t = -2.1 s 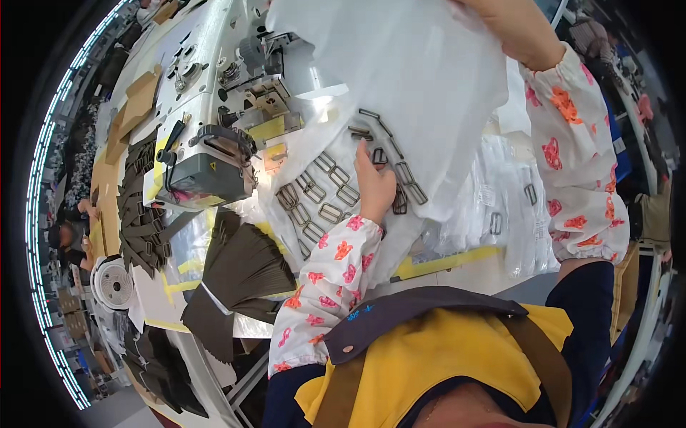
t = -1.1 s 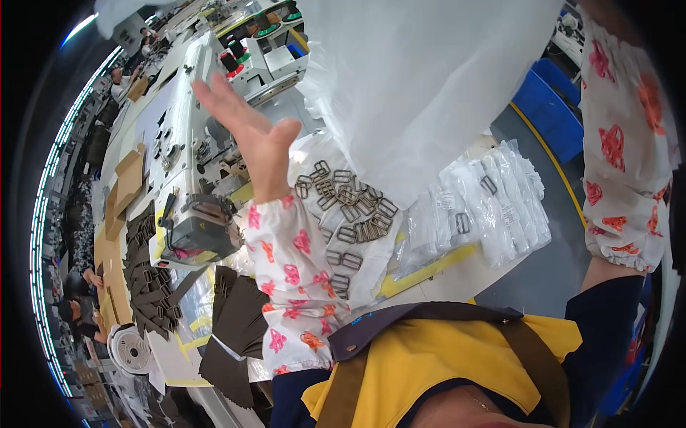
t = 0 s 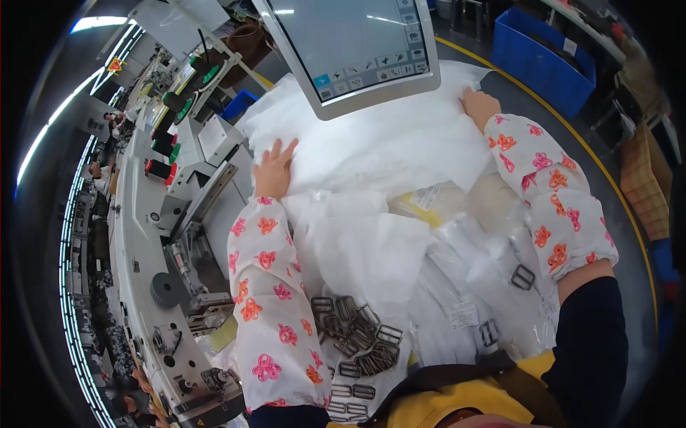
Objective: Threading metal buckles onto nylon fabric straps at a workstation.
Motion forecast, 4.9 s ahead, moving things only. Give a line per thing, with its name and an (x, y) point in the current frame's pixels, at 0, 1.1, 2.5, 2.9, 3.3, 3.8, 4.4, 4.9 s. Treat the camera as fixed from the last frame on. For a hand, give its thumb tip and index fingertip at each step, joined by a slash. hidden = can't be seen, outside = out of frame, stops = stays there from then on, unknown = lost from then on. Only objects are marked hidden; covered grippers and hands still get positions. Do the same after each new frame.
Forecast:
white wrapping sheet: (377, 144) outside stops
metal slider buckle: hidden (334, 417) (334, 417) (334, 417) (334, 417) (334, 417) (334, 417) (340, 403)
left hand: (281, 155)/(291, 137) outside outside outside outside outside outside outside
right hand: (463, 97)/(469, 95) (344, 321)/(336, 314) outside outside outside outside outside (344, 399)/(342, 396)

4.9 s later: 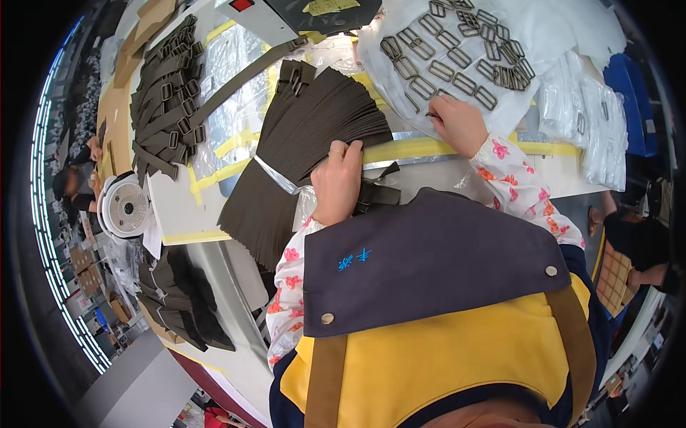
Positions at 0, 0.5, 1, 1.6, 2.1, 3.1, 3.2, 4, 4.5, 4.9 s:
metal slider buckle: (433, 116) (389, 138) (374, 141) (375, 146) (358, 154) (352, 162) (353, 160) (363, 153) (349, 169) (337, 163)
olive nylon strap: hidden (366, 142) (369, 151) (366, 153) (371, 163) (355, 176) (355, 175) (357, 174) (341, 174) (332, 174)
left hand: (355, 154)/(358, 143) (357, 137)/(357, 135) (358, 139)/(359, 138) (360, 142)/(359, 141) (361, 163)/(357, 149) (346, 169)/(343, 165) (349, 167)/(345, 162) (355, 154)/(354, 145) (344, 171)/(346, 165) (343, 173)/(337, 159)
right hand: (434, 116)/(436, 111) (397, 128)/(396, 128) (378, 138)/(380, 137) (379, 136)/(376, 132) (364, 154)/(361, 151) (358, 168)/(359, 166) (360, 166)/(359, 164) (358, 165)/(364, 156) (355, 166)/(353, 166) (344, 169)/(343, 165)

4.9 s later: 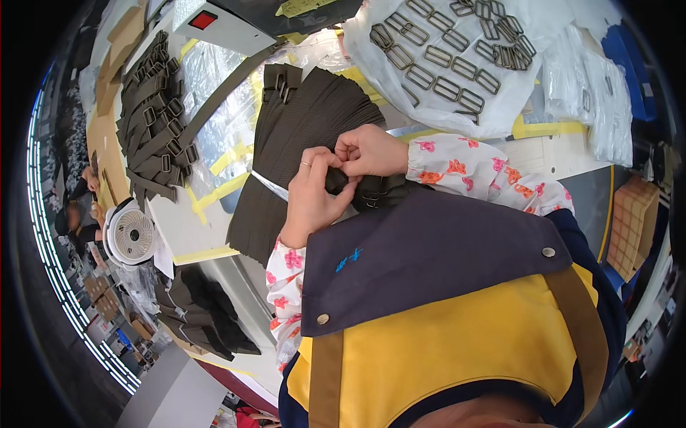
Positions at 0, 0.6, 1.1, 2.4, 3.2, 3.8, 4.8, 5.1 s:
metal slider buckle: (446, 89) (446, 89) (446, 89) (446, 89) (430, 89) (417, 89) (406, 117) (397, 118)
olive nylon strap: (336, 180) (332, 177) (388, 169) hidden hidden hidden hidden hidden
left hand: (347, 178)/(339, 165) (336, 172)/(328, 162) (365, 178)/(357, 159) (385, 229)/(392, 217) (347, 161)/(339, 119) (335, 116)/(304, 82) (341, 138)/(335, 120) (339, 141)/(336, 126)
right hand: (347, 172)/(345, 168) (335, 170)/(335, 162) (423, 159)/(423, 154) (365, 210)/(355, 200) (433, 94)/(429, 77) (416, 94)/(415, 88) (411, 118)/(402, 112) (404, 122)/(398, 112)

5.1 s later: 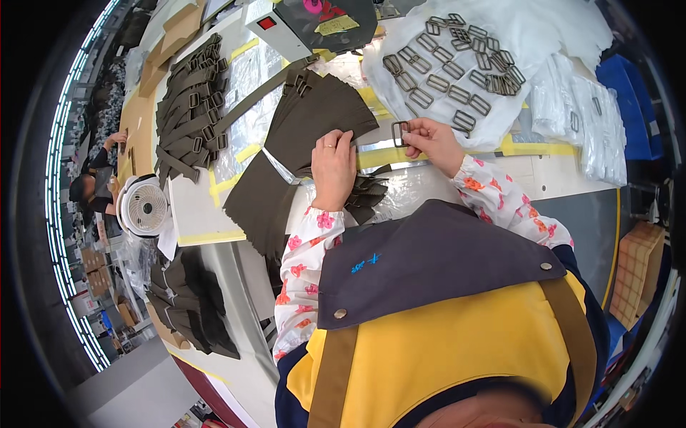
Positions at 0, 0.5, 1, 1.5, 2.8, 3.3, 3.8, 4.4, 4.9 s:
metal slider buckle: (401, 134) (387, 135) (354, 142) (334, 146) hidden hidden hidden hidden hidden
metal slider buckle: (437, 82) (437, 82) (437, 82) (437, 82) (440, 83) (439, 86) (378, 127) (356, 137) (344, 155)
olive nylon strap: hidden (370, 139) (356, 152) (346, 164) hidden hidden hidden hidden hidden
olive nylon strap: hidden hidden hidden hidden hidden hidden (362, 138) (350, 145) (346, 167)
left hand: (350, 147)/(349, 133) (358, 141)/(357, 139) (342, 134)/(345, 132) (343, 167)/(341, 161) (365, 155)/(364, 149) (353, 143)/(356, 131) (351, 139)/(350, 134) (356, 150)/(356, 140) (340, 161)/(333, 160)
right hand: (406, 136)/(402, 129) (393, 133)/(387, 131) (366, 147)/(362, 145) (350, 154)/(354, 155) (446, 79)/(447, 75) (442, 86)/(445, 77) (381, 123)/(375, 125) (364, 143)/(363, 142) (352, 162)/(358, 158)

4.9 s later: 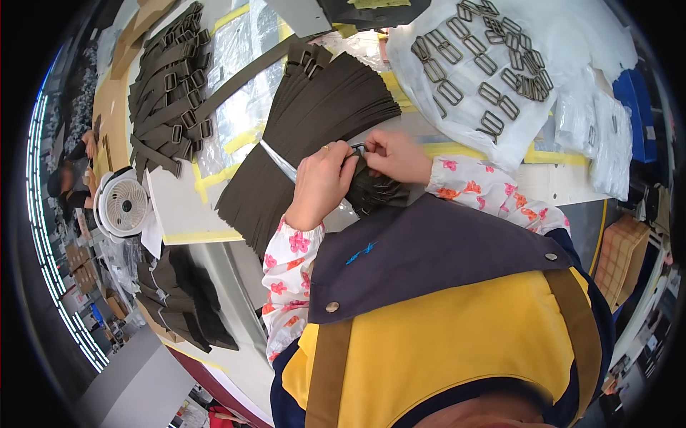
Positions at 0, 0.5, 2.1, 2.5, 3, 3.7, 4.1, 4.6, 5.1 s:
metal slider buckle: hidden hidden (446, 96) (381, 133) (356, 141) hidden hidden hidden hidden
metal slider buckle: (508, 107) (508, 107) (508, 107) (508, 107) (508, 107) (508, 107) (506, 106) (480, 92) (429, 133)
olive nylon strap: (359, 164) (377, 154) hidden hidden hidden hidden hidden hidden hidden
olive nylon strap: hidden hidden (388, 134) (379, 140) (365, 153) (377, 143) hidden hidden hidden
left hand: (353, 158)/(345, 157) (378, 168)/(368, 158) (366, 135)/(367, 129) (365, 133)/(366, 130) (360, 159)/(358, 152) (371, 157)/(363, 148) (378, 165)/(379, 151) (366, 148)/(372, 132) (369, 132)/(370, 125)
right hand: (364, 157)/(371, 152) (388, 155)/(388, 150) (463, 91)/(459, 88) (386, 125)/(383, 125) (362, 141)/(365, 138) (388, 146)/(392, 141) (506, 111)/(510, 101) (487, 94)/(480, 92) (426, 144)/(428, 139)

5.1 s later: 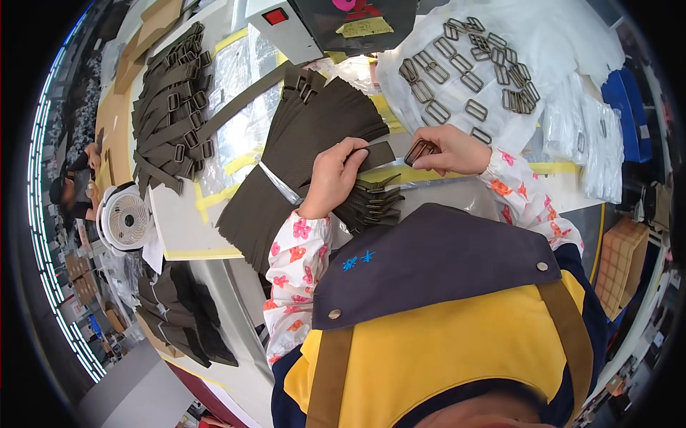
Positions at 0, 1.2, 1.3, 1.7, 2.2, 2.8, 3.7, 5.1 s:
metal slider buckle: (418, 152) (343, 162) (345, 165) hidden hidden hidden hidden hidden
metal slider buckle: (481, 136) (481, 136) (481, 136) (481, 136) (479, 137) (451, 132) (337, 154) hidden
olive nylon strap: (375, 155) (347, 174) (347, 177) (360, 171) hidden hidden hidden hidden
olive nylon strap: hidden hidden hidden hidden hidden (380, 146) (347, 167) hidden
left hand: (362, 153)/(362, 146) (337, 172)/(331, 172) (338, 171)/(331, 170) (361, 180)/(354, 166) (365, 165)/(368, 146) (364, 151)/(363, 145) (342, 171)/(340, 165) (364, 165)/(365, 136)
right hand: (416, 163)/(418, 158) (351, 168)/(356, 167) (351, 171)/(356, 167) (375, 171)/(376, 166) (482, 138)/(485, 128) (459, 134)/(461, 127) (348, 159)/(350, 157) (483, 109)/(481, 101)

